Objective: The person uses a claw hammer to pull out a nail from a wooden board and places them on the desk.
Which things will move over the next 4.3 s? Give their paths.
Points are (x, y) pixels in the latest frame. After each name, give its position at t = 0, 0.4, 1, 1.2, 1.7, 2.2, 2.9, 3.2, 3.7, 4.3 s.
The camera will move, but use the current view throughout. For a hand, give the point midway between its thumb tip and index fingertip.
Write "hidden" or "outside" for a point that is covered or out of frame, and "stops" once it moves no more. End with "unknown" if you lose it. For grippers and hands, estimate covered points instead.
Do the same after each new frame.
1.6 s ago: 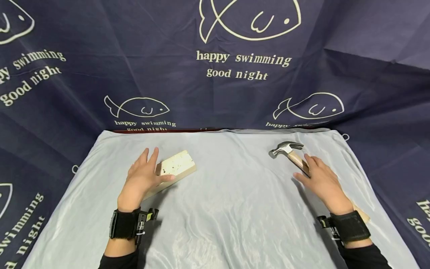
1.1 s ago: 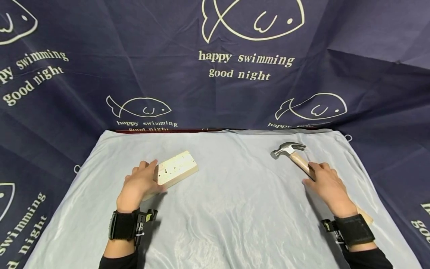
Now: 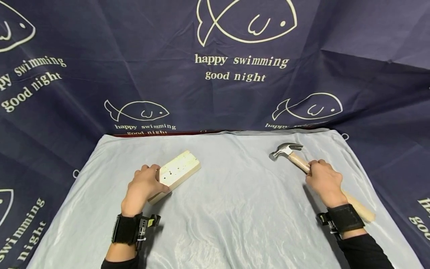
claw hammer with wooden handle: (313, 172) (313, 173) (307, 176) (306, 174) (301, 170) (294, 169) (280, 172) (278, 172) (275, 168) (266, 160)
pale wooden board: (173, 174) (182, 174) (202, 171) (209, 169) (220, 169) stops
small metal nail: (171, 173) (180, 172) (202, 168) (208, 165) (220, 166) hidden hidden hidden hidden hidden
left hand: (161, 181) (171, 181) (193, 178) (200, 176) (212, 178) (219, 159) (236, 158) (234, 160) (230, 163) (221, 156)
right hand: (310, 172) (310, 173) (303, 173) (301, 171) (295, 168) (285, 167) (273, 170) (270, 170) (266, 167) (265, 168)

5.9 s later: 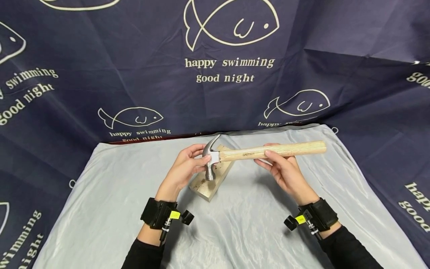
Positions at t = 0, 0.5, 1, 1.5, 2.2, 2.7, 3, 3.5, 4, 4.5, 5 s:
claw hammer with wooden handle: (258, 153) (257, 150) (253, 139) (241, 138) (217, 138) (211, 134) (207, 132) (207, 132) (210, 132) (211, 133) (215, 134)
left hand: (207, 153) (209, 159) (211, 166) (197, 177) (196, 179) stops
right hand: (264, 151) (259, 144) (246, 136) (233, 136) (213, 135) (206, 132) (201, 128) (201, 128) (203, 128) (206, 131) (210, 135)

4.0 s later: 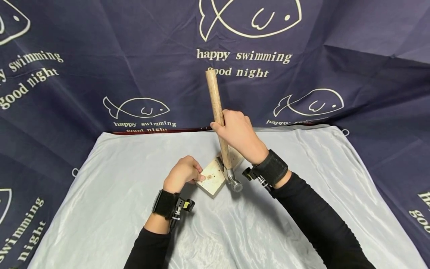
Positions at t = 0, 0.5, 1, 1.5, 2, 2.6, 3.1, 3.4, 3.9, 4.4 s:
claw hammer with wooden handle: (220, 129) (222, 130) (227, 131) (231, 134) (233, 134) (235, 135) (236, 133) (241, 134) (243, 131) (264, 119)
right hand: (214, 124) (216, 127) (221, 131) (226, 136) (228, 137) (228, 138) (230, 137) (234, 138) (237, 135) (256, 119)

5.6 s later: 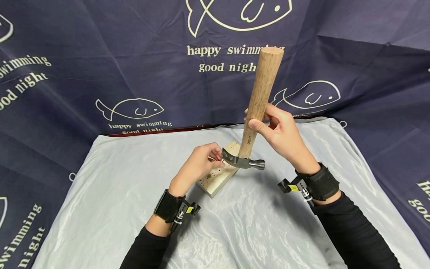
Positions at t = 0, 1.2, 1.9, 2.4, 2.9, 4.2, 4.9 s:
claw hammer with wooden handle: (256, 115) (256, 119) (259, 120) (263, 121) (264, 124) (266, 129) (266, 131)
small metal nail: (222, 160) (222, 156) (221, 155) (221, 156) (211, 157) hidden hidden
left hand: (221, 163) (220, 159) (218, 158) (218, 159) (207, 160) (186, 177) (189, 178)
right hand: (247, 116) (247, 118) (252, 121) (257, 122) (258, 125) (260, 131) (260, 132)

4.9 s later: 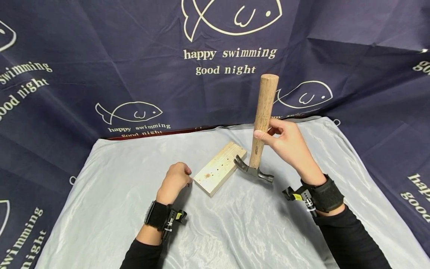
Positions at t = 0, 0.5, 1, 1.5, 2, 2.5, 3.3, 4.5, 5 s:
claw hammer with wooden handle: (261, 130) (259, 132) (248, 136) (239, 139) (236, 141) (234, 142) (226, 145) (190, 163) (177, 171)
left hand: (187, 177) (199, 162) (234, 159) (234, 155) (231, 156) (228, 157) (221, 158) (187, 165) (173, 170)
right hand: (255, 131) (253, 134) (242, 140) (233, 144) (230, 143) (228, 144) (222, 143) (239, 144) (249, 140)

